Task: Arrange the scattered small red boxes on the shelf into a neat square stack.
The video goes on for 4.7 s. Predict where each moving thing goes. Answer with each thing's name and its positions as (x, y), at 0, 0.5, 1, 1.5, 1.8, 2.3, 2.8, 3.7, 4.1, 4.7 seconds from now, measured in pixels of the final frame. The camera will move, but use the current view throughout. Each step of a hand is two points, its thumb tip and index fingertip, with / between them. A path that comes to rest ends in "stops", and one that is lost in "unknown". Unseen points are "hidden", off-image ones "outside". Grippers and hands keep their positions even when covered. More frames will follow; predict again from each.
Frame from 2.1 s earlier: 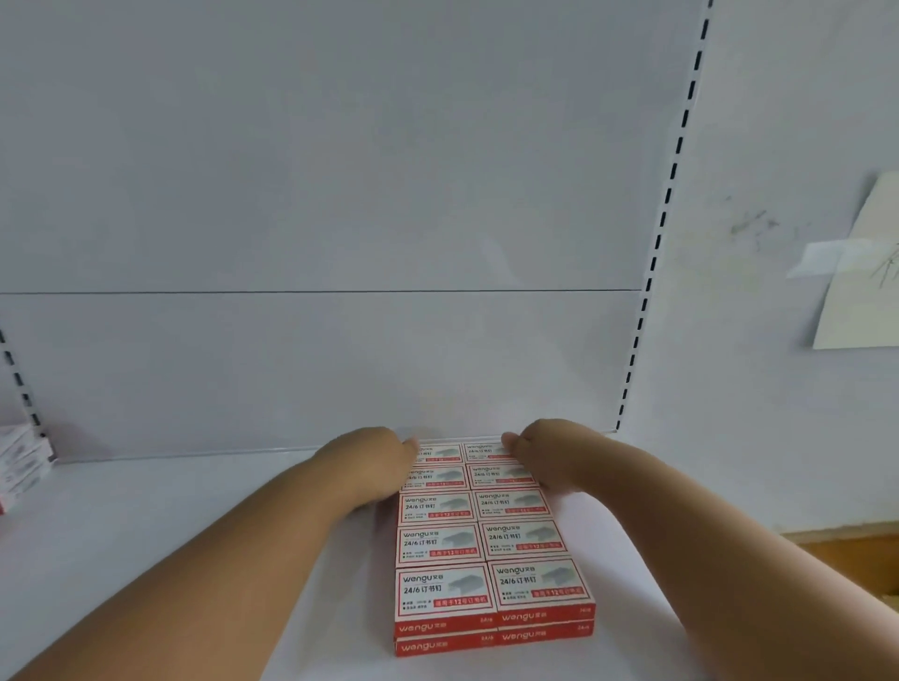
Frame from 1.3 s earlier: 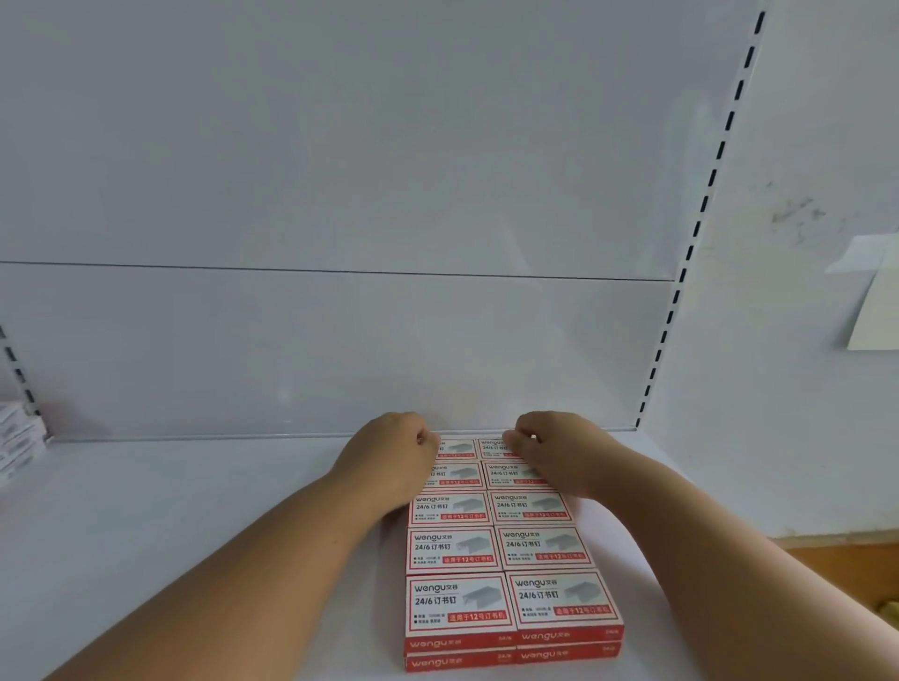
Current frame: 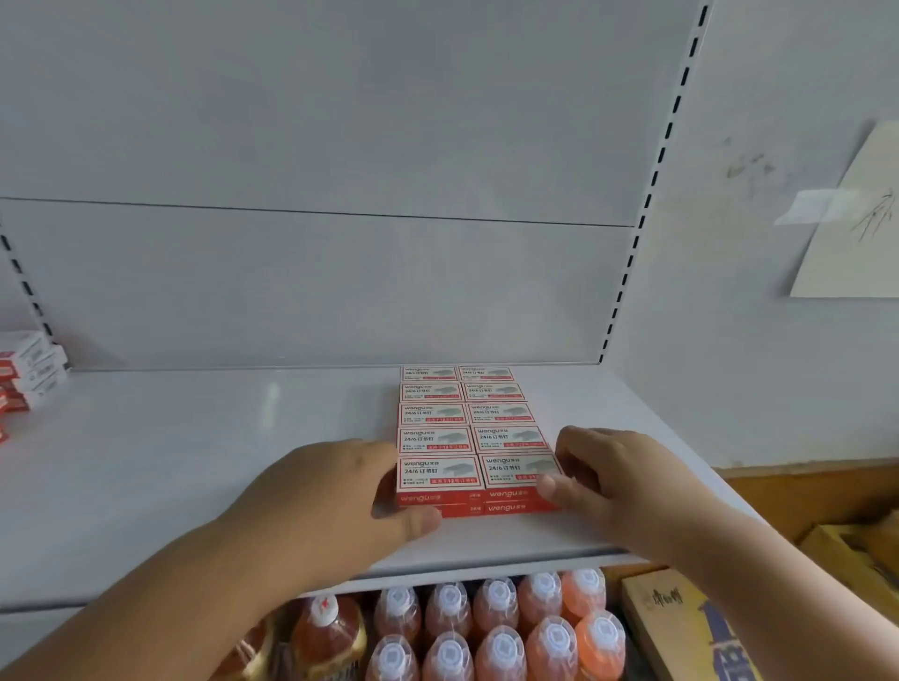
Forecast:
left hand: (447, 511)/(423, 470) (445, 494)/(428, 465) (444, 492)/(432, 458) (461, 507)/(457, 431) (457, 506)/(460, 444) (460, 501)/(466, 453) (403, 418)/(379, 472) (418, 426)/(395, 466) (419, 420)/(393, 458) (421, 418)/(396, 453)
right hand: (534, 480)/(577, 479) (533, 507)/(591, 500) (540, 492)/(586, 497) (533, 504)/(521, 443) (534, 497)/(518, 470) (531, 496)/(515, 465) (541, 407)/(558, 453) (526, 418)/(551, 455) (524, 415)/(547, 452) (514, 410)/(548, 457)

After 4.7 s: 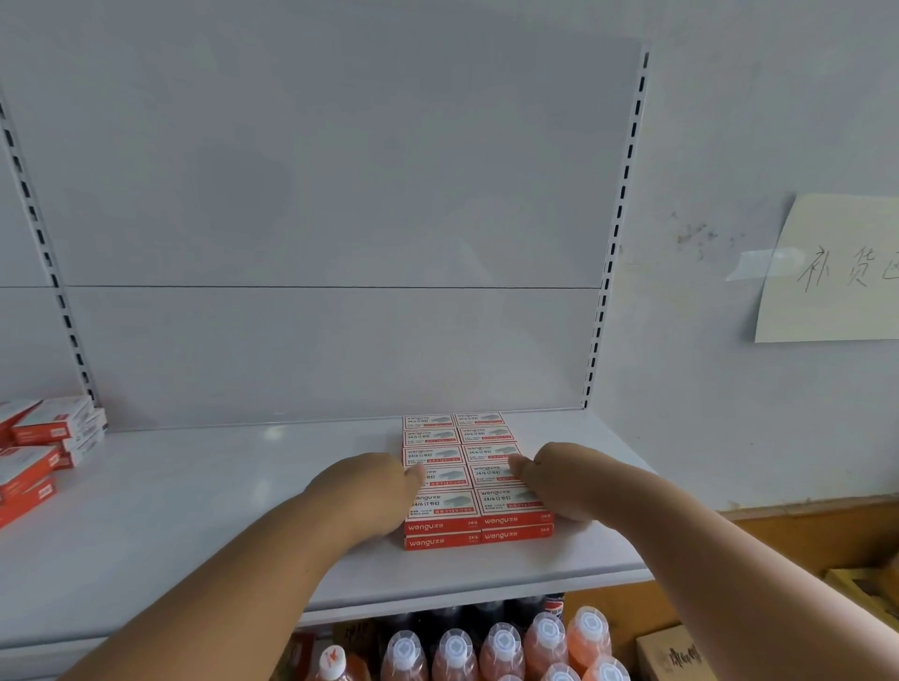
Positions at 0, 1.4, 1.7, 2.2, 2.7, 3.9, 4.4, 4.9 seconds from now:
left hand: (422, 461)/(401, 495) (417, 439)/(400, 473) (418, 423)/(400, 449) (417, 426)/(399, 456) (417, 411)/(397, 438) (429, 409)/(436, 422) (419, 410)/(425, 424) (405, 401)/(386, 420)
right hand: (505, 452)/(538, 494) (501, 438)/(526, 468) (490, 423)/(513, 449) (492, 427)/(508, 447) (488, 410)/(507, 435) (472, 408)/(479, 425) (482, 409)/(479, 424) (504, 393)/(519, 421)

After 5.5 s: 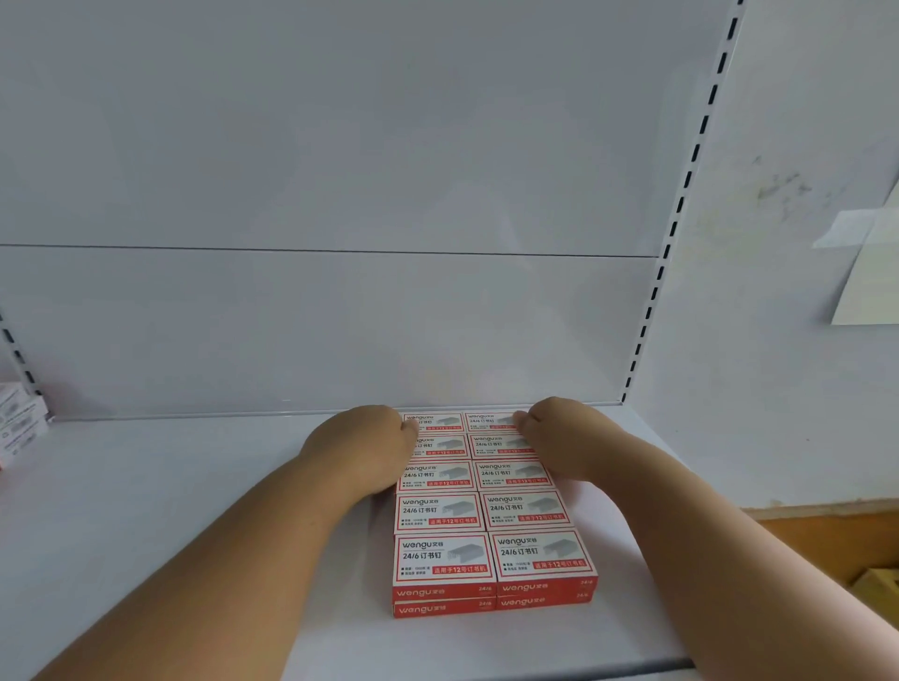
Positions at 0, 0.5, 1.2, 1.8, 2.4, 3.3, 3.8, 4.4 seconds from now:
left hand: (413, 412)/(394, 449) (410, 418)/(391, 456) (418, 432)/(397, 459) (409, 438)/(396, 469) (407, 437)/(394, 473) (411, 498)/(374, 558) (456, 599)/(423, 567) (463, 582)/(465, 485)
right hand: (516, 408)/(533, 442) (514, 410)/(532, 447) (525, 436)/(553, 478) (528, 438)/(548, 472) (531, 436)/(551, 471) (544, 508)/(585, 531) (551, 584)/(599, 562) (532, 563)/(516, 475)

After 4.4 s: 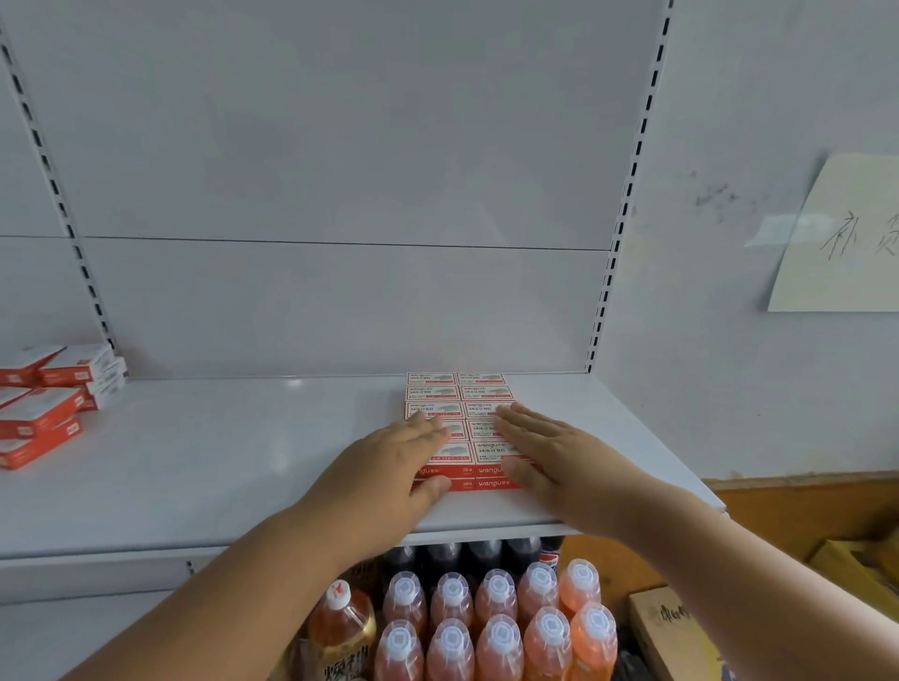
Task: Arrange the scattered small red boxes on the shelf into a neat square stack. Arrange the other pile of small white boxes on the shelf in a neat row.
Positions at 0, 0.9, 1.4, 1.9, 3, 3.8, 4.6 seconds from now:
small white and red paper clip box: (8, 397) (8, 397) (8, 397) hidden outside (131, 485) (150, 479)
small white and red paper clip box: (38, 410) (38, 410) (38, 410) hidden (73, 414) (185, 477) (169, 482)
left hand: (451, 470)/(454, 408) (455, 411)/(450, 377) (335, 402)/(352, 373) (10, 434)/(38, 427) outside (93, 503)/(120, 444) (118, 490)/(148, 440)
right hand: (500, 456)/(492, 406) (475, 407)/(476, 379) (364, 343)/(373, 306) (28, 373)/(63, 334) (65, 457)/(64, 397) (149, 510)/(196, 452) (185, 493)/(203, 449)

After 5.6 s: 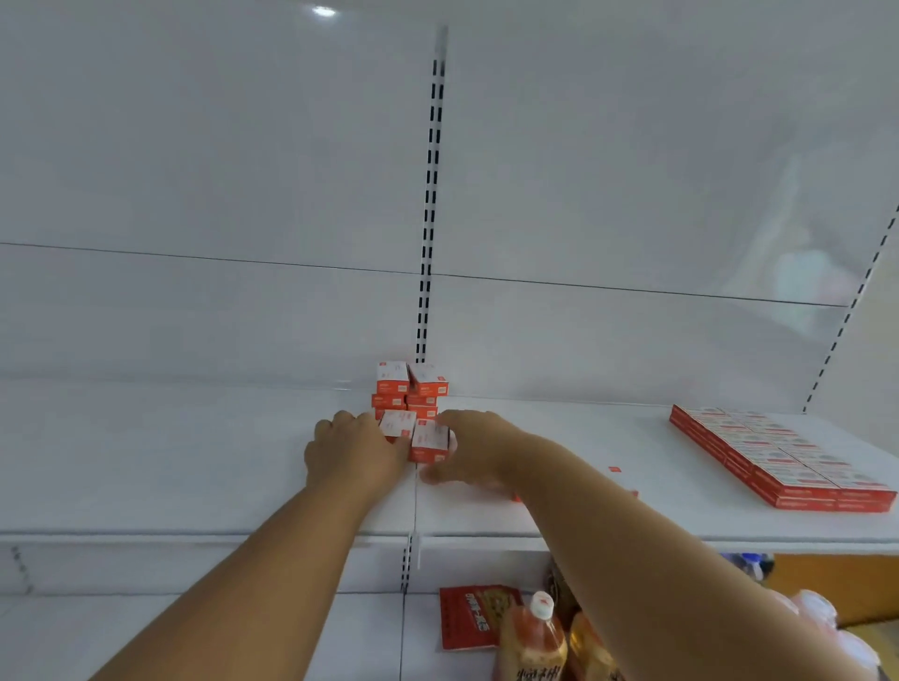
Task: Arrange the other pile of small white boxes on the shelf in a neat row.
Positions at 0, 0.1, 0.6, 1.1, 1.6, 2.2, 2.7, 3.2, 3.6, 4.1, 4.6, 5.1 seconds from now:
small white and red paper clip box: (396, 425) (397, 426) (363, 408) (506, 426) (530, 453) (540, 455) (530, 459) stops
small white and red paper clip box: (431, 440) (432, 439) (459, 380) (586, 409) (571, 451) (573, 454) (584, 456) stops
small white and red paper clip box: (392, 376) (392, 376) (392, 376) (392, 376) (392, 376) (392, 376) (392, 376) (392, 373) (380, 356) (508, 414) (522, 434) (521, 438)
small white and red paper clip box: (428, 379) (428, 379) (428, 379) (428, 379) (428, 379) (428, 379) (428, 379) (423, 376) (438, 364) (569, 421) (563, 433) (566, 434)
left hand: (408, 426)/(375, 431) (410, 426)/(377, 433) (377, 432)/(360, 371) (491, 421)/(490, 408) (527, 440)/(524, 430) (542, 433)/(541, 431) (520, 424)/(523, 408) (388, 366)/(378, 392) (368, 361)/(366, 353) (499, 400)/(499, 395) (515, 421)/(520, 422) (494, 394)/(500, 395)
right hand: (420, 474)/(434, 426) (418, 466)/(433, 426) (436, 404)/(464, 372) (592, 408)/(600, 377) (578, 439)/(570, 442) (576, 435)/(569, 445) (572, 412)/(583, 428) (422, 370)/(451, 394) (445, 371)/(447, 362) (582, 412)/(574, 413) (578, 423)/(560, 431) (555, 407)/(548, 411)

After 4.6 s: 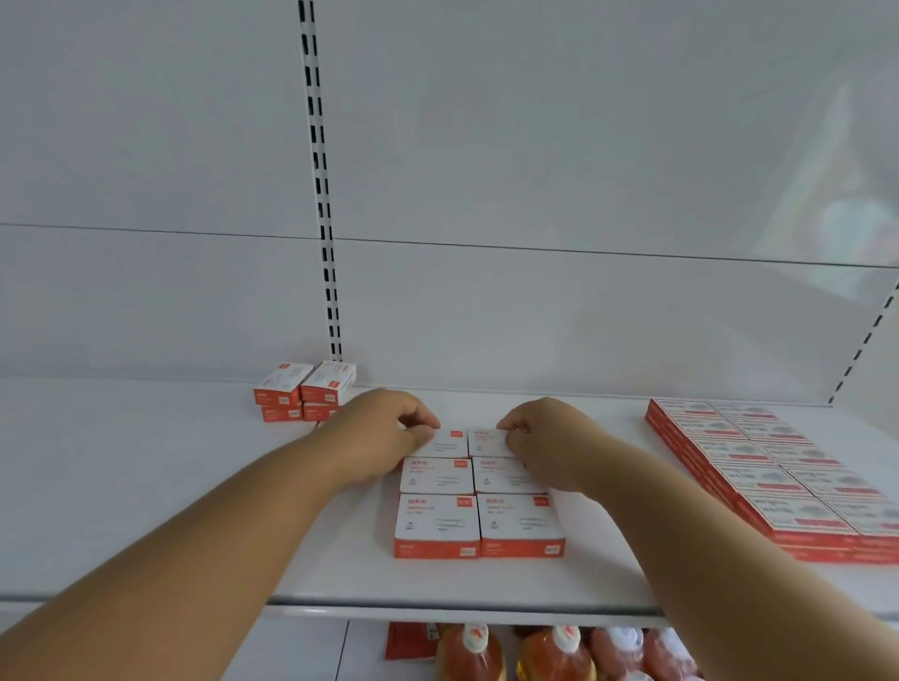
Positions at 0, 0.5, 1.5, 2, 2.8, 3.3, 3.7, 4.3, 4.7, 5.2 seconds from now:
small white and red paper clip box: (282, 383) (282, 383) (314, 355) (430, 397) (447, 421) (439, 426) stops
small white and red paper clip box: (327, 382) (327, 382) (378, 371) (517, 391) (482, 421) hidden hidden hidden (493, 421) (493, 421)
small white and red paper clip box: (282, 413) (282, 413) (282, 413) (282, 413) (282, 413) (282, 413) (286, 391) (305, 371) (391, 358) (425, 370)
small white and red paper clip box: (319, 413) (319, 413) (319, 413) (319, 413) (319, 413) (321, 404) (323, 397) (377, 346) (504, 348) (488, 396)
left hand: (432, 428)/(440, 427) (402, 395)/(411, 395) (310, 372)/(310, 325) (421, 393)/(426, 370) (433, 402)/(438, 400) (383, 373)/(401, 366) (305, 407)/(311, 372) (328, 417)/(336, 346) (394, 395)/(417, 343) (431, 398)/(439, 345)
right hand: (513, 430)/(494, 438) (483, 409)/(480, 412) (389, 371)/(391, 364) (512, 369)/(523, 363) (482, 403)/(491, 413) (449, 389)/(459, 383) (334, 420)/(344, 371) (370, 398)/(374, 333) (489, 349)/(508, 335) (497, 401)/(482, 383)

